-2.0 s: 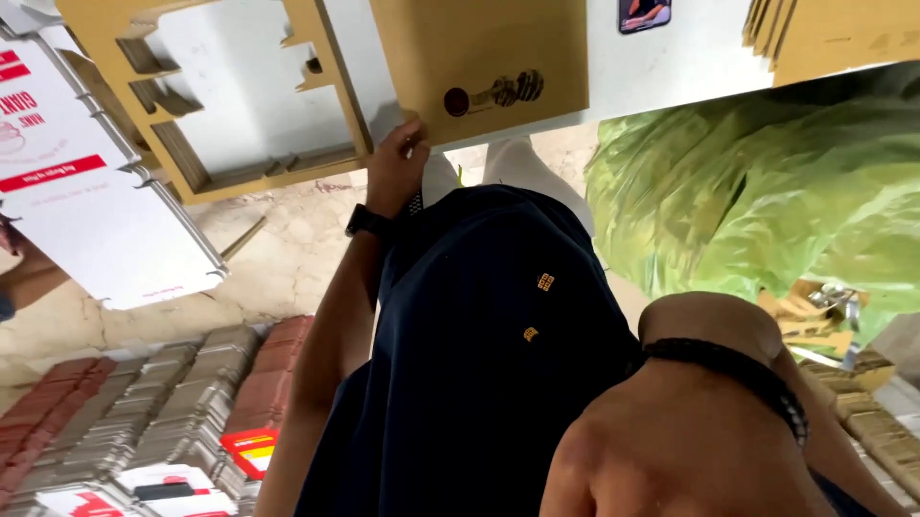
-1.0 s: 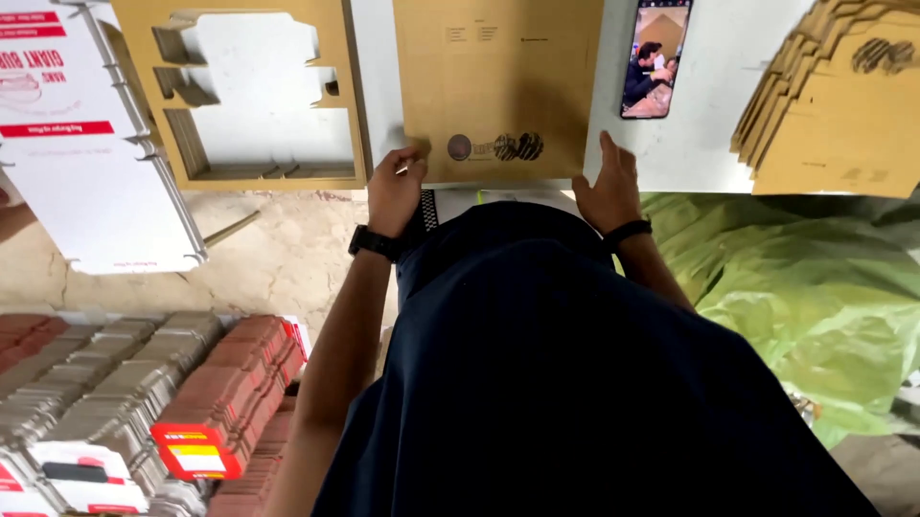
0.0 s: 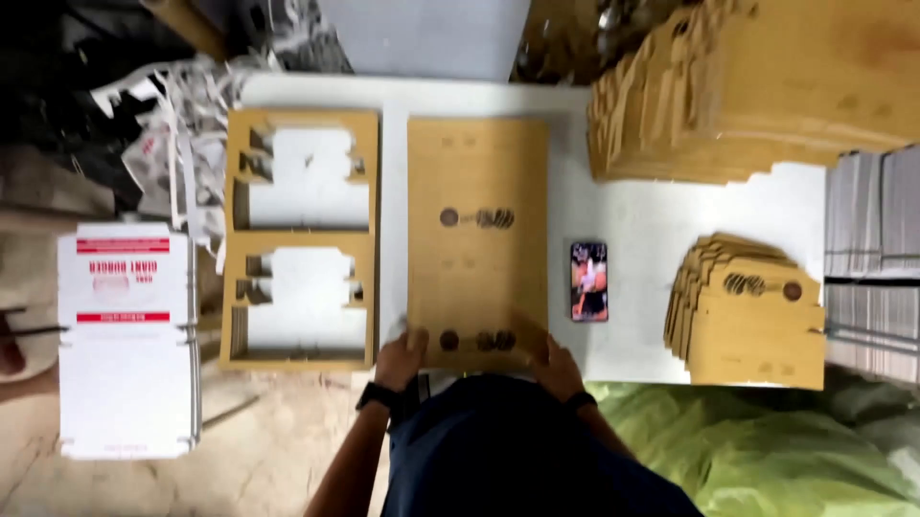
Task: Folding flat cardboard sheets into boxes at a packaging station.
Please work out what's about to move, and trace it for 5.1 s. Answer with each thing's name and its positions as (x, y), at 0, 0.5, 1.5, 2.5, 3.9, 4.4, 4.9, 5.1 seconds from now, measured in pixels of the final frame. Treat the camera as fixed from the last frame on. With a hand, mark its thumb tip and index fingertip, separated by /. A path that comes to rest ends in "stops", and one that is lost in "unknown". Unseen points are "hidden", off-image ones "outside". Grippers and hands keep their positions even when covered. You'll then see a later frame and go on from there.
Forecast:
bunch of brown die-cut cardboard sheets: (477, 241) (476, 237) (476, 287) (479, 287) (484, 267) (478, 193) (481, 190) (485, 184)
left hand: (428, 324)/(416, 333) (427, 334)/(409, 330) (415, 344)/(405, 333) (425, 329)/(412, 329) (388, 276)/(401, 271) (411, 169)/(403, 183) (414, 169)/(409, 186) (400, 201)/(409, 203)
right hand: (523, 351)/(545, 330) (525, 353)/(546, 330) (532, 353)/(549, 332) (559, 343)/(557, 318) (545, 266)/(555, 270) (542, 171)/(547, 185) (541, 173)/(548, 186) (571, 208)/(565, 212)

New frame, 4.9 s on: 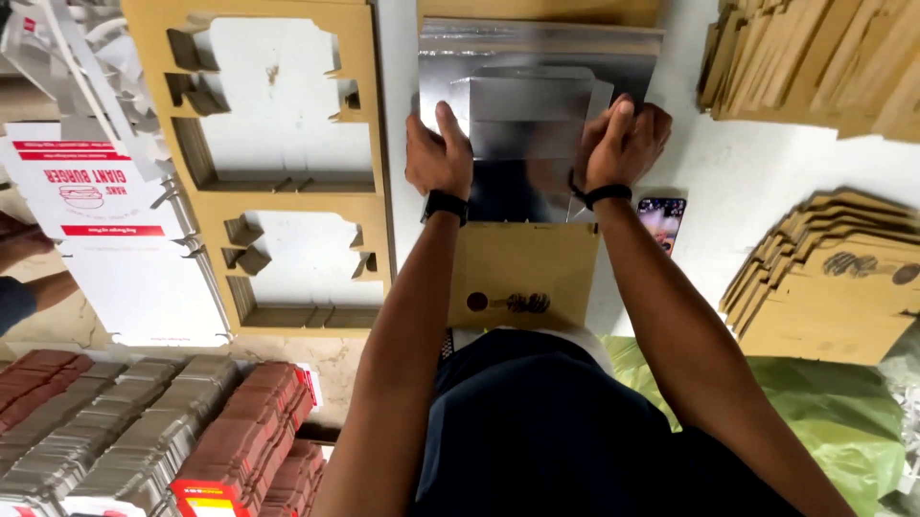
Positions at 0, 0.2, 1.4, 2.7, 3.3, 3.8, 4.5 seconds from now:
bunch of brown die-cut cardboard sheets: (532, 126) (541, 134) (512, 264) (510, 225) (510, 227) (518, 237) (510, 220)
left hand: (435, 107)/(427, 116) (418, 176)/(429, 166) (452, 337)/(428, 288) (454, 294)/(439, 303) (465, 275)/(430, 271) (445, 248)/(431, 250) (449, 248)/(429, 251)
right hand: (624, 100)/(629, 112) (660, 173)/(647, 164) (573, 340)/(571, 288) (462, 308)/(480, 312) (470, 307)/(478, 316) (466, 260)/(473, 284) (445, 263)/(468, 286)

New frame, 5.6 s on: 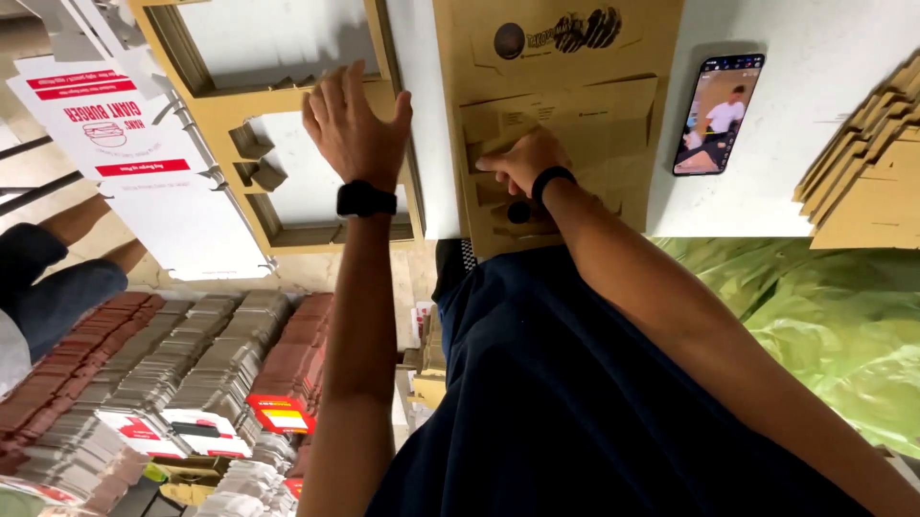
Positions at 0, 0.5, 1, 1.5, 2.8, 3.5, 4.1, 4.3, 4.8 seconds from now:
left hand: (396, 92)/(358, 67) (412, 103)/(376, 75) (468, 187)/(451, 178) (491, 175)/(463, 184) (486, 182)/(467, 187) (484, 193)/(453, 167) (478, 194)/(468, 188) stops
right hand: (475, 162)/(500, 183) (475, 162)/(501, 182) (485, 161)/(503, 182) (506, 194)/(521, 217) (484, 197)/(514, 210) (506, 198)/(510, 210) (508, 191)/(507, 207) (515, 189)/(512, 206) (516, 192)/(510, 208)

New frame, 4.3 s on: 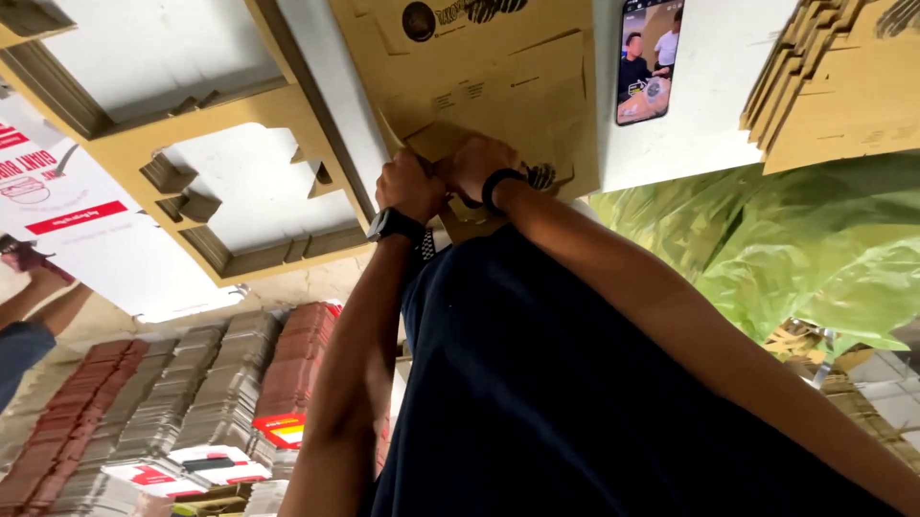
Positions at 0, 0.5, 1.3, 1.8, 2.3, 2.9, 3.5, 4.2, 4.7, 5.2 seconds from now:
bunch of brown die-cut cardboard sheets: (482, 89) (478, 86) (465, 71) (471, 75) (468, 74) (488, 73) (486, 119) (476, 131) (474, 100) (471, 109)
left hand: (433, 181)/(415, 172) (429, 183)/(421, 174) (441, 179)/(411, 174) (423, 163)/(405, 158) (422, 145)/(416, 161) (457, 172)/(421, 163) (467, 208)/(422, 200) (461, 221)/(397, 184) (555, 136)/(490, 74) (571, 175)/(519, 99)
right hand: (465, 171)/(465, 189) (467, 173)/(464, 191) (457, 169)/(455, 183) (447, 178)/(454, 181) (450, 181)/(459, 182) (462, 157)/(465, 172) (452, 183)/(471, 197) (566, 186)/(564, 194) (552, 174)/(557, 186) (575, 189)/(577, 189)

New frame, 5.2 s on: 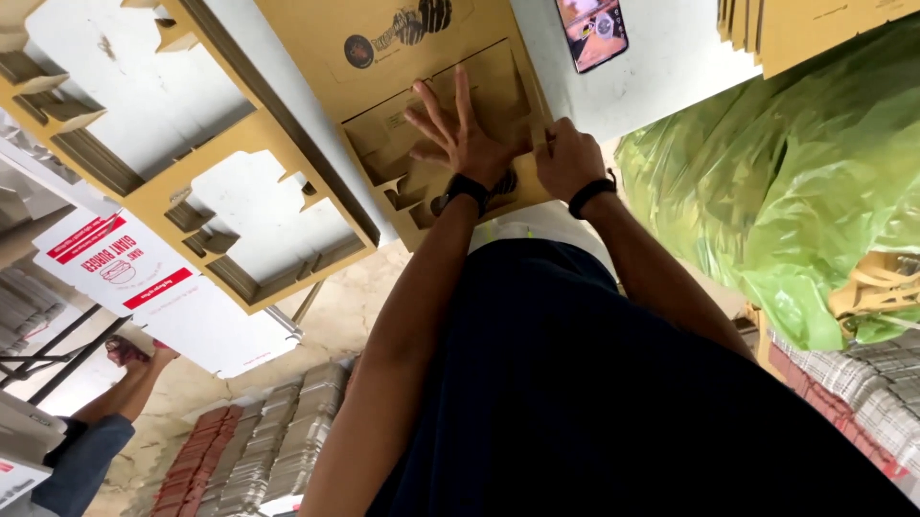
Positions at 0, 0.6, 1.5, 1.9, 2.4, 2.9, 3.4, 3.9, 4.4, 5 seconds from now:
bunch of brown die-cut cardboard sheets: (417, 95) (411, 93) (429, 99) (423, 78) (431, 100) (433, 107) (432, 104) (429, 96) (429, 96) (423, 86)
left hand: (539, 137)/(459, 73) (541, 159)/(487, 79) (527, 175)/(491, 78) (525, 171)/(491, 74) (537, 147)/(451, 78) (527, 139)/(448, 77) (518, 131)/(450, 77) (499, 147)/(448, 77) (506, 106)/(447, 78) (500, 104)/(446, 76)
right hand: (540, 147)/(546, 147) (529, 153)/(561, 162) (530, 162)/(525, 173) (507, 150)/(522, 170) (517, 115)/(552, 127) (510, 128)/(540, 126) (513, 134)/(537, 138) (505, 126)/(540, 142) (528, 89)/(543, 119) (534, 91)/(532, 120)

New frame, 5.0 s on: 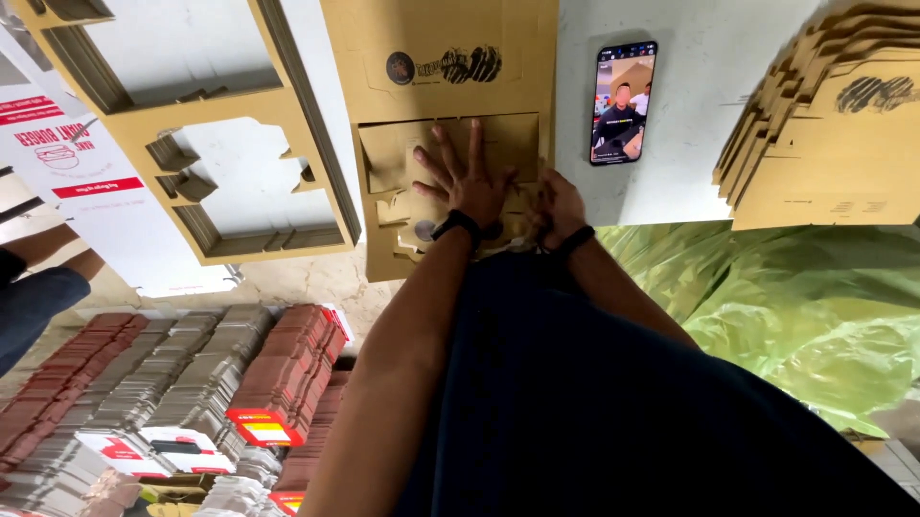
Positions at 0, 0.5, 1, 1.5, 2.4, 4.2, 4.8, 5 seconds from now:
bunch of brown die-cut cardboard sheets: (448, 121) (437, 121) (442, 123) (439, 149) (455, 164) (510, 144) (441, 451) outside
bunch of brown printed box blanks: (453, 184) (453, 184) (454, 175) (449, 186) (504, 267) outside outside outside
left hand: (512, 165)/(473, 121) (504, 167)/(467, 126) (483, 185)/(470, 152) (474, 263)/(476, 252) (478, 247)/(483, 231) (506, 290)/(495, 277) (508, 407)/(493, 416) (519, 486)/(535, 451)
right hand: (545, 165)/(535, 188) (547, 160)/(544, 148) (551, 154)/(527, 168) (591, 192)/(588, 186) (535, 268)/(543, 249) (869, 75)/outside (635, 288)/(615, 250) (564, 266)/(569, 227)

